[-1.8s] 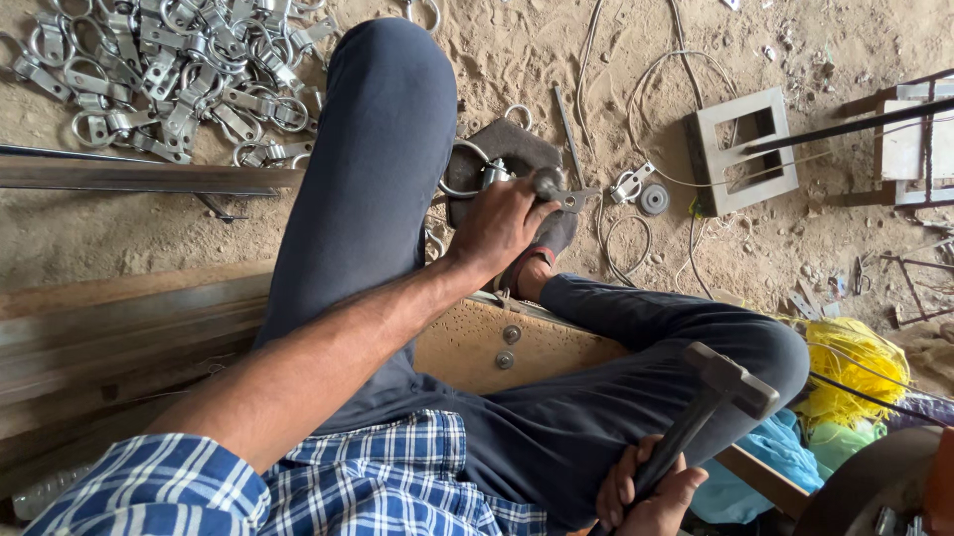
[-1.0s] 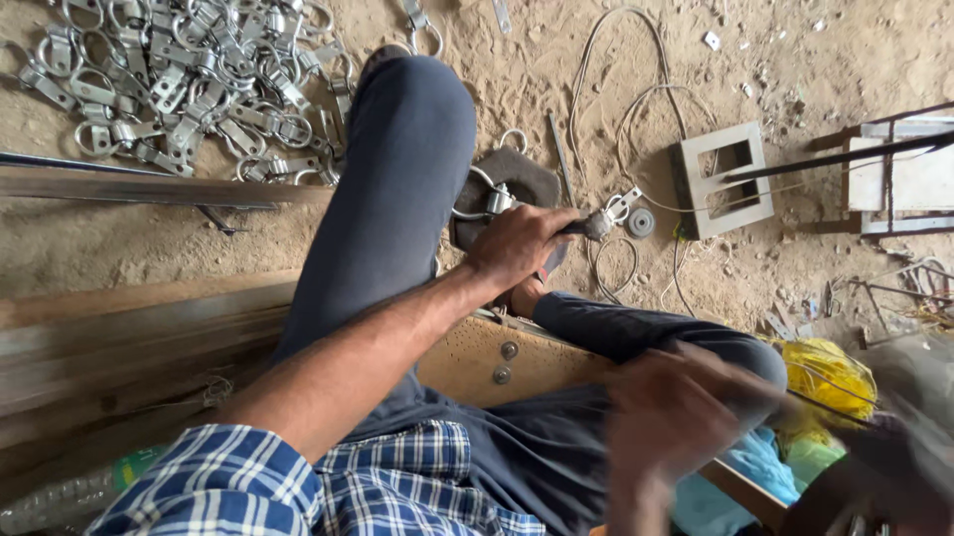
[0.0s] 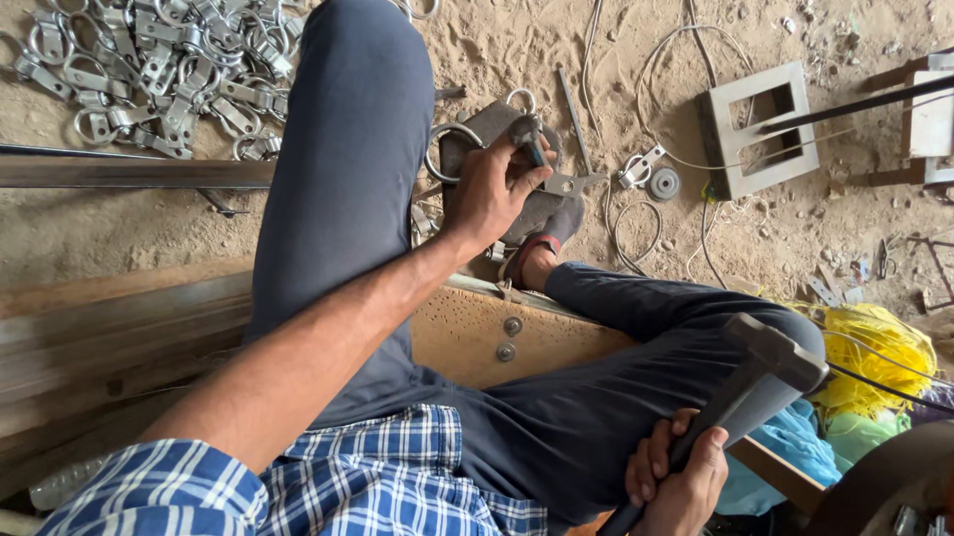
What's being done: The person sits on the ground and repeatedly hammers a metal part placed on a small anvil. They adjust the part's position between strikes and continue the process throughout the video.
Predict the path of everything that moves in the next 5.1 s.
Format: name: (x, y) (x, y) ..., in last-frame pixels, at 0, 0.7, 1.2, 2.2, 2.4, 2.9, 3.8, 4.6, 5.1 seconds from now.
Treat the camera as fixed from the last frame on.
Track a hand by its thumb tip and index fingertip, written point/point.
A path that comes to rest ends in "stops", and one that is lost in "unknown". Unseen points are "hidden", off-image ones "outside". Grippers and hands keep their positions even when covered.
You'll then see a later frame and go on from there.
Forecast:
dark steel hammer: (730, 398) (714, 386) (861, 406) (618, 234) (708, 294) (668, 398) (651, 370) (661, 349) (656, 352)
steel punch with mushroomed head: (531, 143) (550, 165) (561, 182) (562, 181) (552, 169) (458, 173) (470, 245) (509, 157) (552, 169)
left hand: (551, 169)/(546, 146) (568, 178)/(567, 156) (567, 196)/(574, 162) (567, 191)/(574, 160) (562, 185)/(564, 168) (476, 201)/(463, 199) (484, 264)/(479, 245) (540, 173)/(539, 159) (561, 187)/(562, 161)
right hand: (729, 425)/(674, 427) (717, 417)/(660, 418) (804, 411)/(793, 404) (625, 294)/(622, 305) (675, 369)/(632, 372) (660, 424)/(620, 428) (642, 402)/(609, 408) (652, 379)/(618, 385) (649, 379)/(614, 385)

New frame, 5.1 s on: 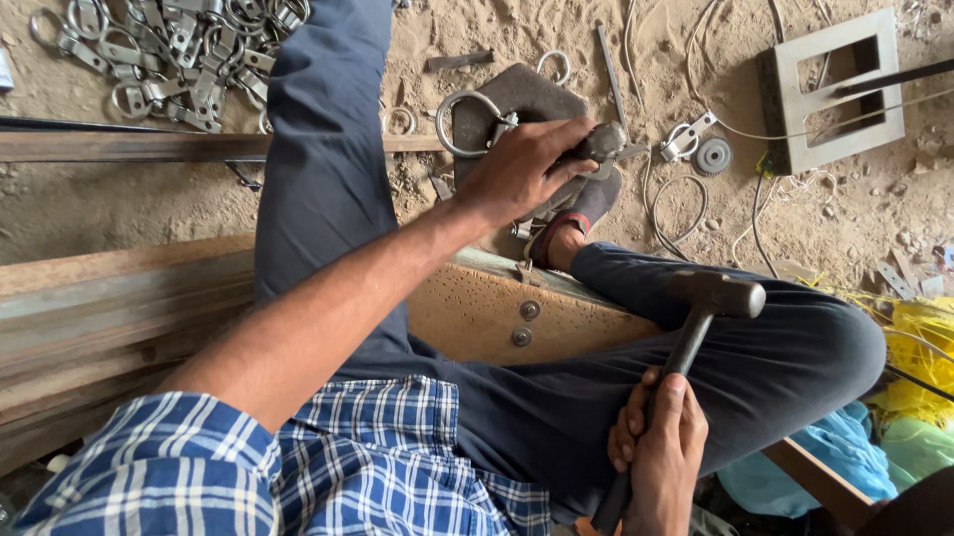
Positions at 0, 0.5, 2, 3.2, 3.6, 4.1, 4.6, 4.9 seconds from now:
dark steel hammer: (687, 345) (687, 345) (686, 343) (631, 230) (634, 223) (670, 225) (673, 263) (647, 276)
steel punch with mushroomed head: (584, 147) (565, 144) (581, 156) (584, 164) (584, 161) (590, 166) (579, 192) (583, 171)
left hand: (593, 166)/(596, 139) (585, 168)/(577, 150) (569, 183)/(588, 128) (582, 176)/(595, 156) (595, 185)/(604, 145) (592, 187)/(596, 150) stops
right hand: (678, 373)/(640, 377) (679, 373)/(640, 376) (673, 372)/(636, 380) (605, 277)/(605, 305) (609, 275)/(606, 301) (661, 293)/(627, 312) (644, 309)/(625, 330) (649, 307)/(609, 320)

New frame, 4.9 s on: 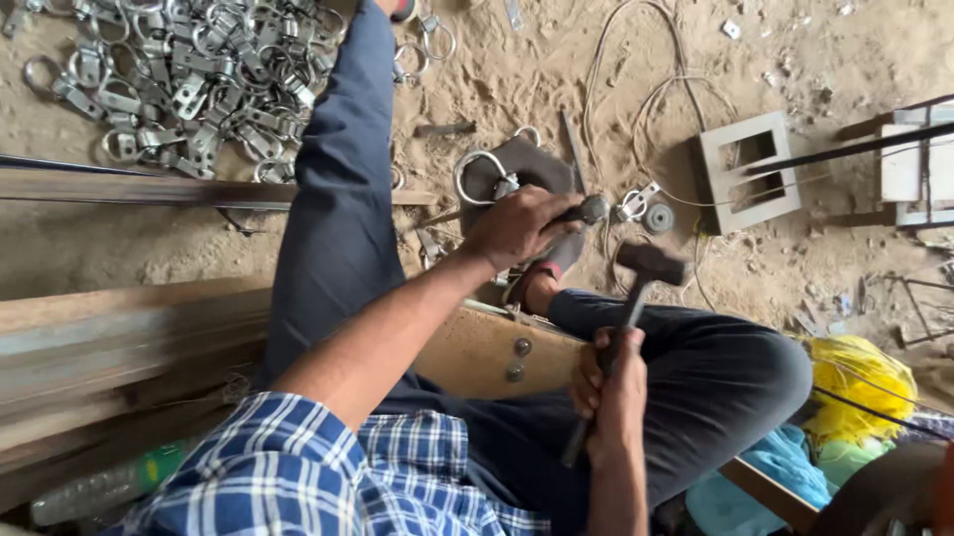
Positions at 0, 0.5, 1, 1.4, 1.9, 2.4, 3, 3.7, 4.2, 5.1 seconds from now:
dark steel hammer: (634, 305) (596, 309) (583, 317) (588, 322) (583, 319) (583, 325) (588, 318) (597, 320) (609, 318) (610, 318)
steel punch with mushroomed head: (575, 213) (580, 211) (579, 215) (581, 219) (581, 217) (579, 220) (581, 215) (583, 215) (542, 206) (540, 193)
left hand: (583, 226)/(583, 197) (580, 228)/(582, 199) (576, 231)/(577, 203) (577, 234)/(581, 204) (576, 233)/(578, 204) (580, 232)/(580, 204) (579, 231)/(581, 202) (580, 230)/(579, 201) (568, 219)/(566, 204) (565, 208)/(566, 196)
right hand: (637, 333)/(601, 345) (601, 313)/(594, 326) (590, 321)/(585, 333) (589, 320)/(585, 334) (586, 319)/(584, 332) (586, 322)/(584, 338) (588, 323)/(587, 335) (601, 318)/(590, 327) (618, 314)/(612, 331) (618, 313)/(609, 324)

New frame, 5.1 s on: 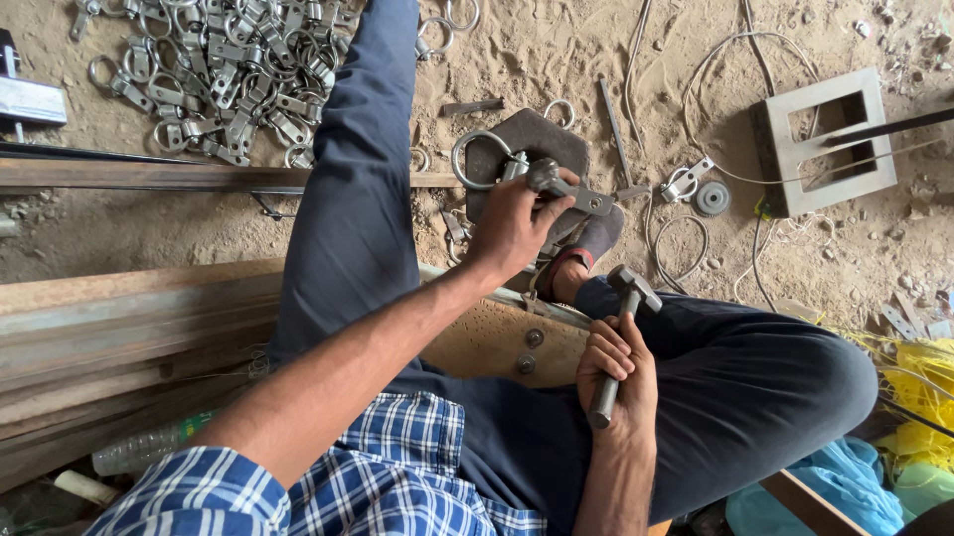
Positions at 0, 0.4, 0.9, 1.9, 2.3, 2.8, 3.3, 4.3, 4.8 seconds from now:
dark steel hammer: (625, 317) (624, 314) (625, 316) (621, 319) (618, 320) (621, 320) (622, 320) outside (635, 327)
steel punch with mushroomed head: (546, 180) (552, 183) (565, 180) (586, 197) (582, 195) (581, 196) (576, 203) (584, 200) (576, 205)
left hand: (573, 196)/(575, 183) (578, 204)/(573, 187) (583, 206)/(564, 194) (587, 217)/(579, 196) (588, 216)/(585, 195) (589, 217)/(579, 200) (586, 222)/(576, 207) (591, 221)/(580, 205) (588, 208)/(599, 189)
right hand: (634, 312)/(622, 324) (633, 313)/(620, 324) (632, 314)/(619, 327) (629, 317)/(617, 329) (627, 318)/(612, 326) (628, 318)/(615, 328) (629, 318)/(616, 327) (814, 424)/(762, 397) (622, 359)/(601, 370)

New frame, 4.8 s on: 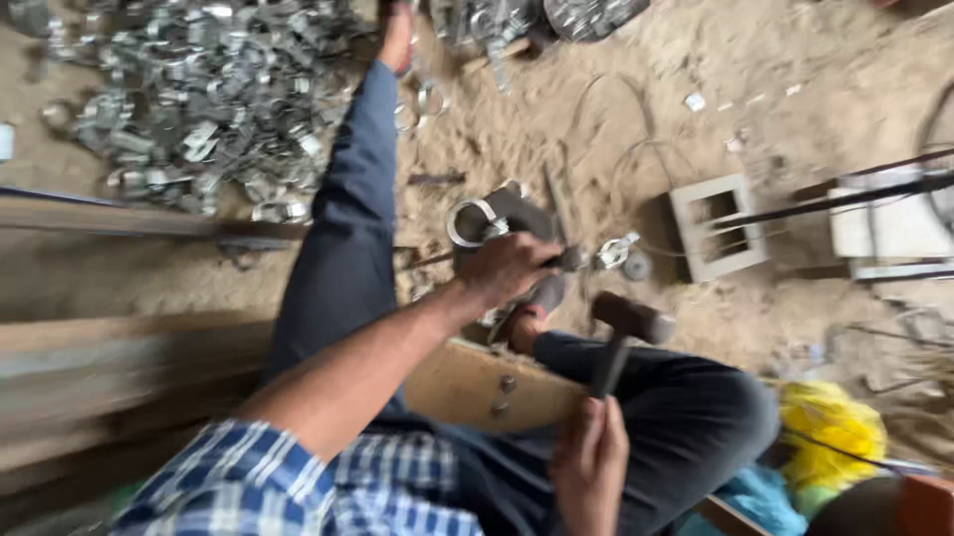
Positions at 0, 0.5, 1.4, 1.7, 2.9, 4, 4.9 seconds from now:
dark steel hammer: (611, 365) (646, 408) (637, 394) (628, 394) (697, 434) (685, 418) (675, 417)
steel punch with mushroomed head: (555, 261) (532, 222) (544, 236) (576, 252) (551, 217) (544, 227) (586, 253)
left hand: (565, 263)/(574, 247) (552, 242)/(550, 236) (563, 258)/(560, 249) (578, 265)/(581, 249) (566, 242)/(561, 238) (565, 248)/(565, 235) (582, 260)/(576, 252)
right hand: (602, 393)/(582, 404) (648, 437)/(606, 439) (641, 423)/(599, 431) (624, 424)/(590, 435) (698, 466)/(652, 469) (692, 449)/(647, 459) (683, 446)/(641, 454)

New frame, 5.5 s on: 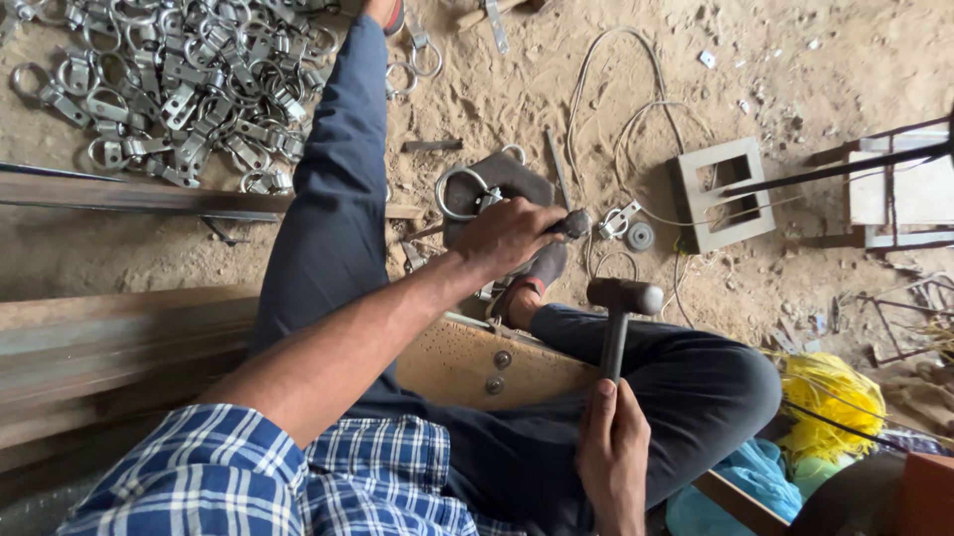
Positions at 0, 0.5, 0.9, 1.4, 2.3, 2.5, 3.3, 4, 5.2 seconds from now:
dark steel hammer: (614, 342) (606, 294) (658, 385) (671, 373) (664, 374) (664, 370) (667, 366) (654, 363) (727, 280)
steel punch with mushroomed head: (560, 226) (554, 228) (542, 216) (401, 142) (585, 146) (602, 220) (402, 162) (435, 167) (473, 192)
left hand: (562, 241)/(564, 222) (560, 235)/(554, 223) (556, 228)/(552, 212) (429, 165)/(414, 161) (563, 135)/(569, 134) (584, 194)/(572, 200) (437, 181)/(434, 173) (456, 187)/(451, 175) (480, 210)/(477, 194)
right hand: (607, 378)/(590, 411) (594, 337)/(599, 333) (662, 420)/(618, 422) (670, 410)/(626, 417) (664, 407)/(621, 418) (667, 404)/(623, 416) (670, 398)/(626, 408) (658, 394)/(617, 408) (663, 361)/(641, 356)

